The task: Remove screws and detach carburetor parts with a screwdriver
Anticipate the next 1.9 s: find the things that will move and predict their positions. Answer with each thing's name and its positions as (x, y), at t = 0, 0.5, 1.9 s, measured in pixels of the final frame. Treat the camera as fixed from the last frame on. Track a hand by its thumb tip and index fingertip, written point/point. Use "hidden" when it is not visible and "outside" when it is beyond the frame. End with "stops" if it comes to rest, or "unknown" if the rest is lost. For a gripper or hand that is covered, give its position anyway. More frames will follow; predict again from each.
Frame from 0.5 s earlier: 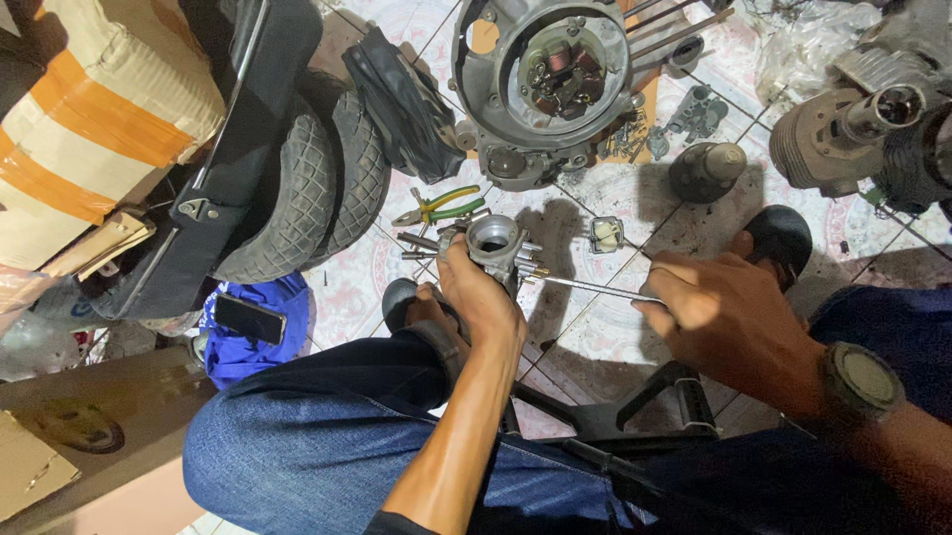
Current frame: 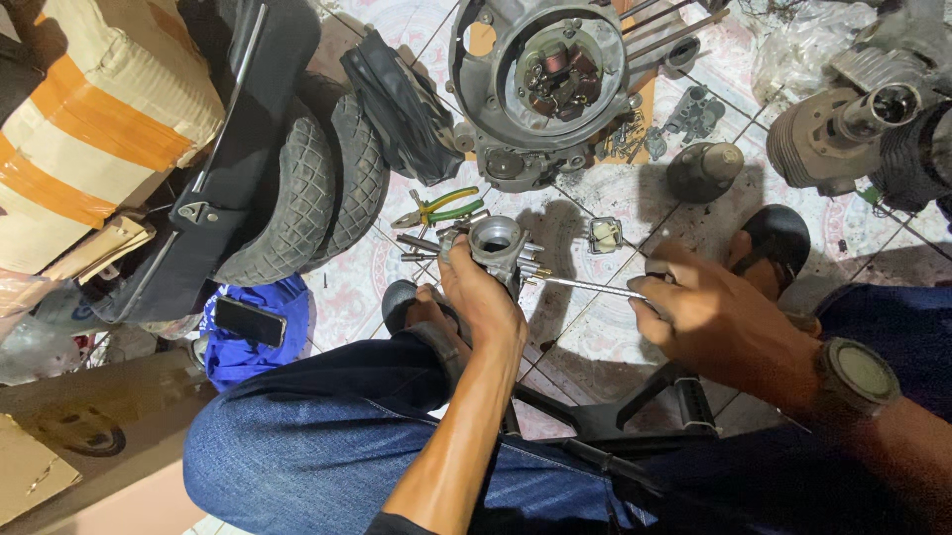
silver metal carburetor body: (498, 247) (504, 249) (538, 258)
left hand: (462, 242)/(465, 238) (478, 242)/(488, 232) (510, 246)/(510, 247)
right hand: (637, 306)/(647, 307) (632, 291)/(635, 285) (581, 299)/(601, 283)

